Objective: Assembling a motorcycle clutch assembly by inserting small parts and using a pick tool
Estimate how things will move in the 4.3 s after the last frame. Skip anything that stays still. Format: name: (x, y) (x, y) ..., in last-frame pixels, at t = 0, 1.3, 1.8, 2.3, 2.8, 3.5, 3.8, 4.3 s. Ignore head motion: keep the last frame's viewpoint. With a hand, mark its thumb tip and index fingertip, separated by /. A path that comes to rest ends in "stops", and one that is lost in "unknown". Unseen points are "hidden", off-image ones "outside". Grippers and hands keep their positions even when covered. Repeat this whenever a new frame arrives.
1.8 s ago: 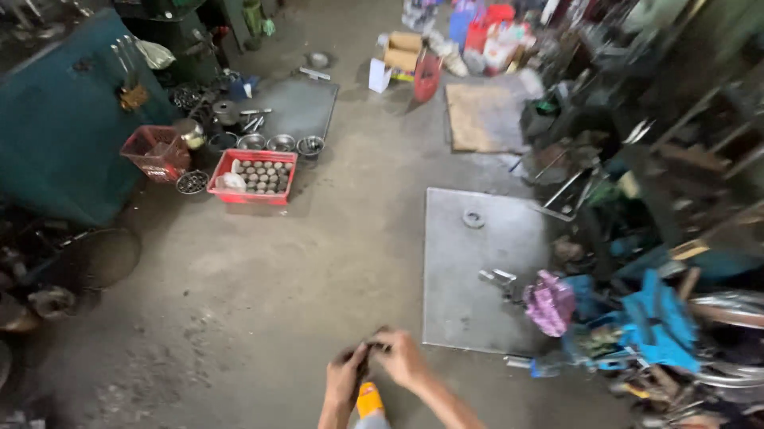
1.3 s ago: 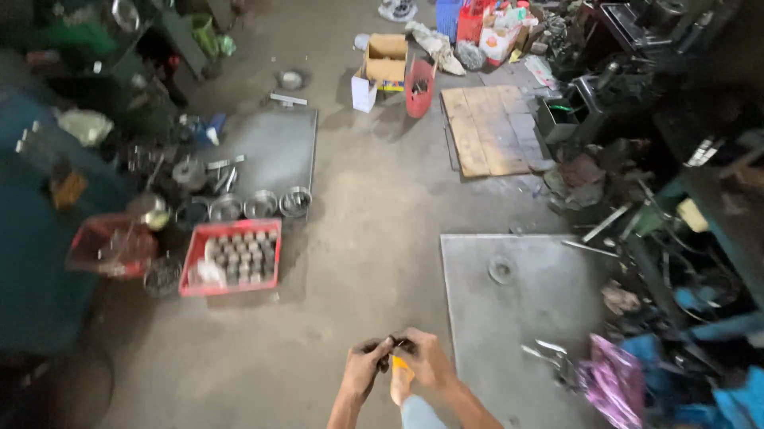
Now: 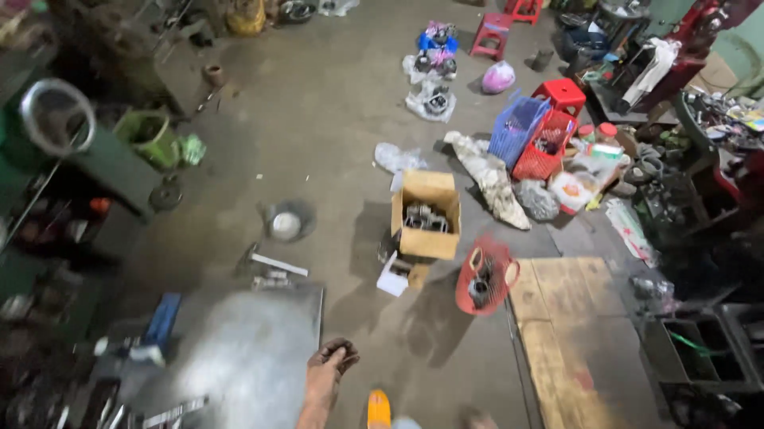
handful of small dark clutch parts: (343, 354) (346, 3) outside outside outside outside outside outside
left hand: (341, 350)/(343, 342) (341, 18)/(338, 37) outside outside outside outside outside outside
right hand: (453, 380)/(452, 377) outside unknown

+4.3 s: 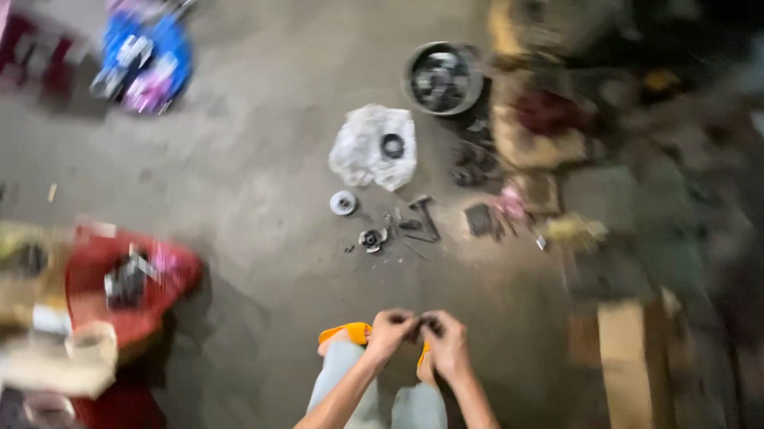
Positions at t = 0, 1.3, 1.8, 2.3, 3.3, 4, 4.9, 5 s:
round centrifugal clutch shoe assembly: (372, 240) (372, 240) (375, 254) stops
handful of small dark clutch parts: (419, 322) hidden (348, 250) stops
left hand: (416, 325)/(417, 331) (363, 248)/(357, 236) (379, 269)/(369, 246) (375, 272)/(364, 253) stops
right hand: (425, 334)/(422, 325) (380, 235)/(379, 233) (382, 252)/(381, 249) (388, 257)/(385, 244) (379, 254)/(389, 248) (361, 243)/(360, 240) (382, 257)/(379, 252) (387, 253)/(385, 245)

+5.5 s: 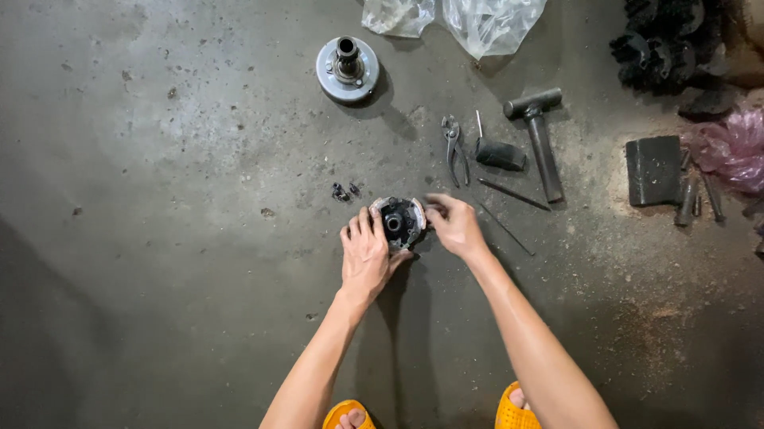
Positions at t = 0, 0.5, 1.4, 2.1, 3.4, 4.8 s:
round centrifugal clutch shoe assembly: (396, 224) (422, 239) (404, 245) (390, 240) (394, 238) (392, 232)
left hand: (410, 261)/(375, 210) (431, 275)/(404, 206) (434, 271)/(397, 212) (390, 274)/(368, 264) (403, 260)/(371, 221) (404, 259)/(368, 215)
right hand: (432, 214)/(426, 198) (451, 211)/(430, 210) (413, 251)/(397, 217) (423, 235)/(419, 205) (346, 193)/(338, 191) (413, 217)/(412, 206)

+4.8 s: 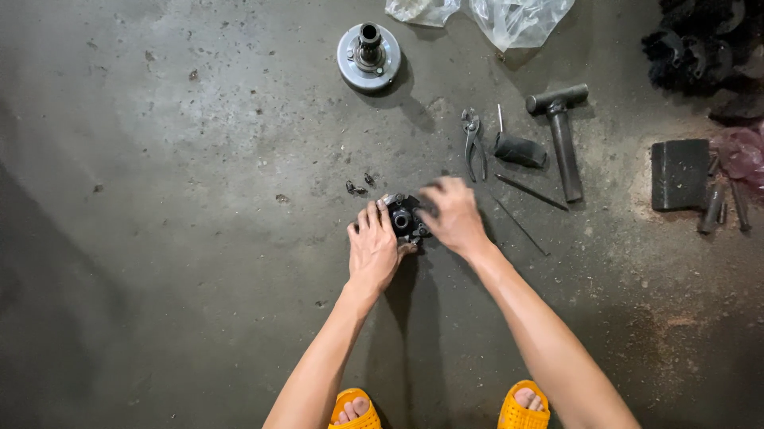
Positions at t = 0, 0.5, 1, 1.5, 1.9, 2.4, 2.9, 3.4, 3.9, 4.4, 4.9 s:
round centrifugal clutch shoe assembly: (403, 222) (404, 219) (403, 220) (405, 218) (423, 230) (423, 227) (423, 240) (418, 253) (417, 239) (416, 249) (423, 241)
left hand: (414, 249)/(380, 203) (415, 249)/(380, 202) (415, 248)/(381, 202) (415, 248)/(381, 200) (431, 268)/(398, 199) (443, 270)/(407, 194) (442, 285)/(417, 202) (426, 283)/(425, 211) (432, 295)/(402, 187) (436, 304)/(407, 202) (438, 301)/(401, 187)
right hand: (426, 207)/(425, 196) (434, 209)/(430, 183) (417, 213)/(416, 203) (443, 214)/(438, 180) (453, 203)/(441, 201) (433, 247)/(431, 195) (423, 283)/(424, 204) (445, 231)/(415, 199) (422, 287)/(422, 195) (423, 304)/(420, 203) (437, 268)/(417, 200)

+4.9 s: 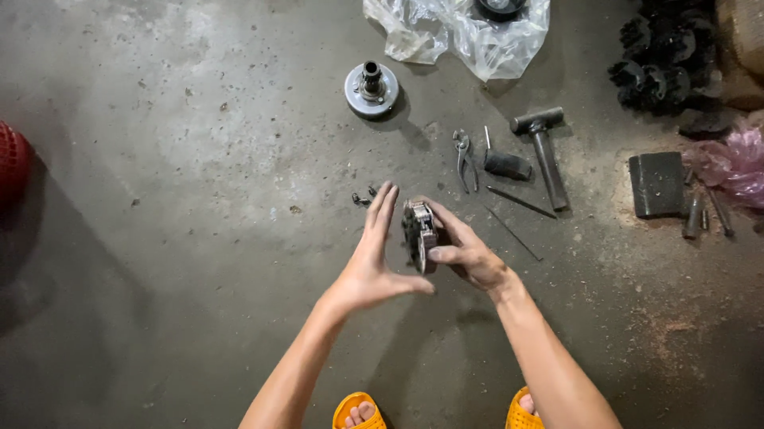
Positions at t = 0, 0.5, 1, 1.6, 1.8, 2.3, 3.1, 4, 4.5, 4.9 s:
round centrifugal clutch shoe assembly: (419, 236) (409, 234) (328, 256) (340, 256) (344, 259) (354, 268) (375, 231) (408, 215) stops
metal slip-joint pliers: (464, 158) (464, 158) (464, 158) (464, 158) (464, 158) (464, 158) (464, 158) (465, 150) (475, 170) (428, 252)
small metal retaining clip: hidden hidden hidden hidden hidden hidden hidden (348, 258) (372, 228) (372, 238)
left hand: (433, 288)/(398, 187) (420, 282)/(400, 197) (296, 252)/(333, 224) (301, 246)/(334, 227) (309, 244)/(343, 230) (335, 259)/(361, 246) (376, 262)/(365, 228) (357, 260)/(350, 252) (370, 234)/(367, 229) (375, 245)/(368, 234)
right hand: (431, 256)/(414, 203) (418, 277)/(427, 196) (458, 223)/(450, 209) (446, 231)/(441, 222) (444, 234)/(438, 224) (443, 234)/(438, 225) (399, 206)/(394, 197) (453, 156)/(468, 151) (468, 165)/(480, 149) (427, 256)/(421, 269)

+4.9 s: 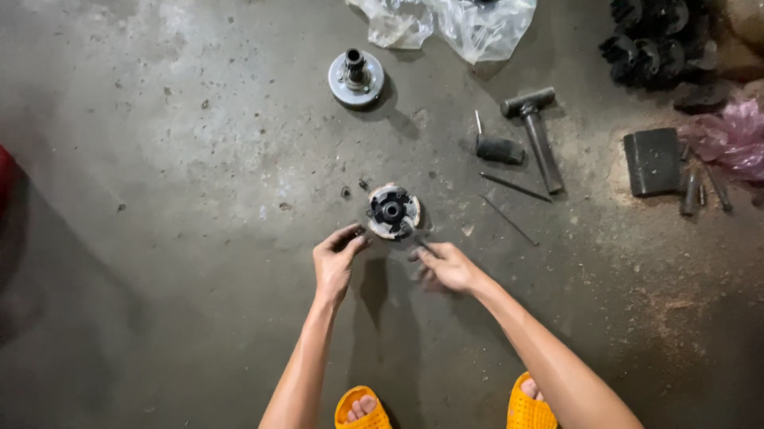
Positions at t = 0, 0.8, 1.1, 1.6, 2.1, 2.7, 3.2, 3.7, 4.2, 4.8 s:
round centrifugal clutch shoe assembly: (393, 211) (393, 211) (393, 211) (393, 211) (393, 211) (392, 199) (389, 202) (387, 204) (385, 212) (418, 271)
metal slip-joint pliers: (420, 244) (401, 259) (403, 261) (406, 266) (435, 230) (439, 231) (413, 229) (453, 215) stops
small metal retaining clip: (363, 232) (381, 247) (386, 249) (389, 252) (362, 239) (391, 220) (396, 219) hidden hidden hidden
left hand: (367, 240)/(359, 229) (386, 259)/(387, 248) (393, 261)/(395, 248) (393, 264)/(394, 252) (365, 243)/(359, 238) (393, 223)/(393, 220) (395, 226)/(395, 222) (353, 208)/(351, 203) (336, 236)/(334, 223) (421, 319)/(372, 233)
right hand: (420, 249)/(415, 261) (407, 270)/(415, 285) (405, 277)/(413, 286) (405, 278)/(422, 294) (425, 236)/(422, 247) (433, 236)/(425, 243) (415, 228)/(411, 248) (444, 223)/(458, 206) (374, 240)/(377, 181) (472, 250)/(437, 241)

